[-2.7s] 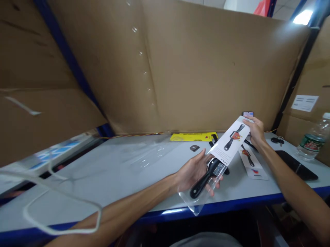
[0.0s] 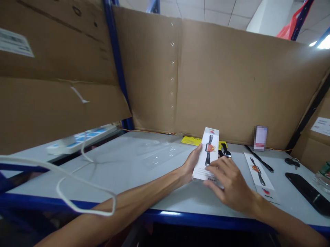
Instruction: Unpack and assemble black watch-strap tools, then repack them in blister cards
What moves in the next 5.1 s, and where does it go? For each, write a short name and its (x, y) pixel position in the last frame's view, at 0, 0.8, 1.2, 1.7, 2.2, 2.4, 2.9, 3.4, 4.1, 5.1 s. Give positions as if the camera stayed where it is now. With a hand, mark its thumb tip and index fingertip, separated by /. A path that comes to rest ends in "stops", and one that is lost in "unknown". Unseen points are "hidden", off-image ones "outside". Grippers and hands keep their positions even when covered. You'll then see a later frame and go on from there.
white printed backing card: (208, 154) (204, 153) (205, 154) (210, 158) (216, 169) (216, 170) (214, 173) (213, 170) (214, 171) (210, 161)
clear blister shell with black tool: (207, 156) (204, 156) (205, 157) (209, 161) (215, 171) (215, 172) (213, 174) (213, 171) (213, 172) (209, 162)
right hand: (209, 176)/(207, 171) (205, 182)/(201, 187) (220, 166)/(217, 166) (236, 141)/(236, 135) (236, 139)/(234, 137) (235, 140)/(233, 138) (231, 143)/(230, 140) (232, 143)/(232, 139) (232, 143)/(232, 141) (214, 154)/(216, 162)

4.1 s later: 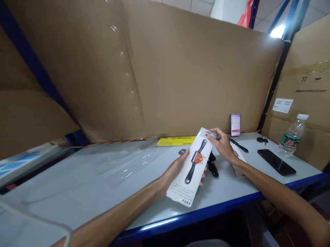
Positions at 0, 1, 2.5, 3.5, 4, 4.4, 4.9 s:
white printed backing card: (192, 167) (188, 156) (223, 144) (228, 144) stops
clear blister shell with black tool: (192, 168) (189, 157) (224, 144) (233, 143) stops
black two-handled tool body: (238, 145) (238, 145) (238, 145) (238, 145) (238, 140) (239, 135) (225, 111)
left hand: (191, 149)/(205, 160) (185, 144)/(198, 152) (193, 154)/(192, 161) (195, 162)/(194, 167) (195, 162)/(193, 168) (194, 161)/(193, 166) (187, 142)/(192, 147)
right hand: (208, 135)/(208, 133) (191, 150)/(195, 157) (221, 140)/(226, 144) (234, 142)/(235, 138) unknown

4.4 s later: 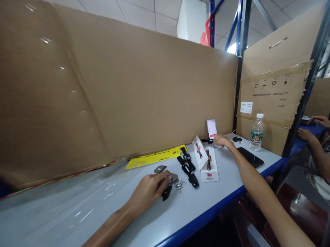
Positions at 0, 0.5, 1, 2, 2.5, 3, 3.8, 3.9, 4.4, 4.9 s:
black two-handled tool body: (210, 141) (191, 123) (163, 168) (138, 167) (142, 168) (150, 166) (150, 165) (150, 165) (142, 168) (149, 164)
slotted steel blade: (173, 178) (173, 178) (173, 178) (173, 178) (171, 177) (177, 152) (169, 158) stops
left hand: (171, 177)/(171, 182) (159, 159)/(167, 162) (167, 167)/(164, 173) (146, 161)/(156, 159) (150, 163)/(157, 159) (154, 166)/(160, 162) (153, 160)/(158, 168) (153, 160)/(162, 165) (155, 160)/(156, 169) (159, 163)/(157, 172)
right hand: (214, 145)/(215, 144) (200, 130)/(200, 129) (187, 148)/(183, 143) (186, 156)/(185, 154) (174, 184)/(176, 175) (172, 154)/(176, 152) (164, 159)/(173, 160) (165, 157)/(174, 159) (165, 159)/(171, 160) (164, 159)/(171, 159)

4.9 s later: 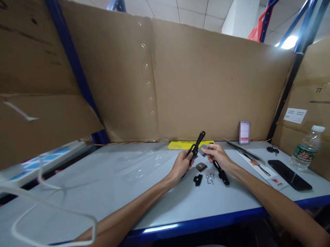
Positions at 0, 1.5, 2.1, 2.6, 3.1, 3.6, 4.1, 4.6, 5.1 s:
left hand: (196, 152)/(192, 159) (200, 155)/(197, 158) (199, 157)/(198, 158) (197, 160)/(197, 157) (198, 158)/(196, 157) (200, 153)/(195, 159) (197, 150)/(195, 157) (194, 150)/(197, 157) (195, 153)/(196, 158)
right hand: (201, 150)/(205, 152) (195, 158)/(199, 159) (206, 145)/(205, 145) (206, 152)/(207, 147) (204, 148)/(208, 149) (198, 155)/(203, 156) (200, 150)/(203, 154) (208, 146)/(204, 148) (203, 152)/(207, 152)

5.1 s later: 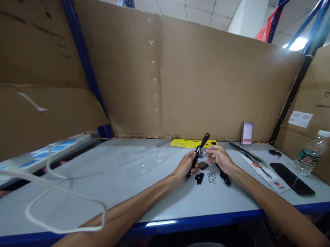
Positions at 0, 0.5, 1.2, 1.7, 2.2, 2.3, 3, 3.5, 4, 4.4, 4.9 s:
small silver screw: hidden hidden hidden hidden hidden hidden (211, 177) (211, 177) (211, 177) (210, 175) (212, 161)
left hand: (198, 151)/(199, 156) (196, 146)/(196, 158) (205, 154)/(201, 160) (206, 154)/(203, 159) (207, 155)/(204, 160) (207, 155)/(203, 160) (202, 151)/(198, 156) (201, 152)/(197, 156) (201, 152)/(197, 156) (202, 153)/(198, 157) (202, 155)/(200, 158)
right hand: (205, 151)/(210, 151) (203, 151)/(208, 152) (203, 151)/(207, 153) (202, 150)/(205, 155) (203, 152)/(206, 156) (203, 153)/(206, 157) (215, 142)/(214, 146) (225, 147)/(223, 148) (215, 169)/(210, 168) (213, 177)/(211, 176) (212, 163)/(212, 164)

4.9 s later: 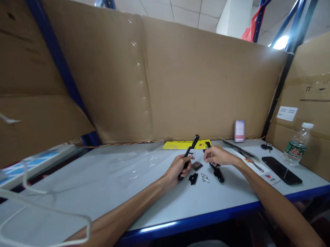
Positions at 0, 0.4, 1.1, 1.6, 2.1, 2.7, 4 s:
black two-handled tool body: (189, 153) (192, 156) (191, 155) (191, 155) (191, 156) (195, 162) (193, 154)
slotted steel blade: (191, 154) (194, 156) (192, 155) (193, 155) (192, 158) (199, 164) (196, 156)
small silver screw: (205, 161) (204, 151) (210, 149) hidden hidden hidden hidden
black cap plate: (211, 153) (211, 153) (211, 153) (212, 151) (211, 143) (199, 160) (195, 154)
left hand: (195, 155)/(194, 159) (196, 158)/(195, 160) (193, 157)/(194, 160) (193, 157)/(192, 161) (194, 159)/(194, 162) (196, 153)/(199, 168) (198, 158)/(194, 162)
right hand: (206, 162)/(205, 163) (202, 154)/(207, 151) (211, 150)/(210, 151) (215, 152)/(214, 149) (212, 147)/(213, 148) (199, 155)/(200, 154) (221, 157)/(219, 156)

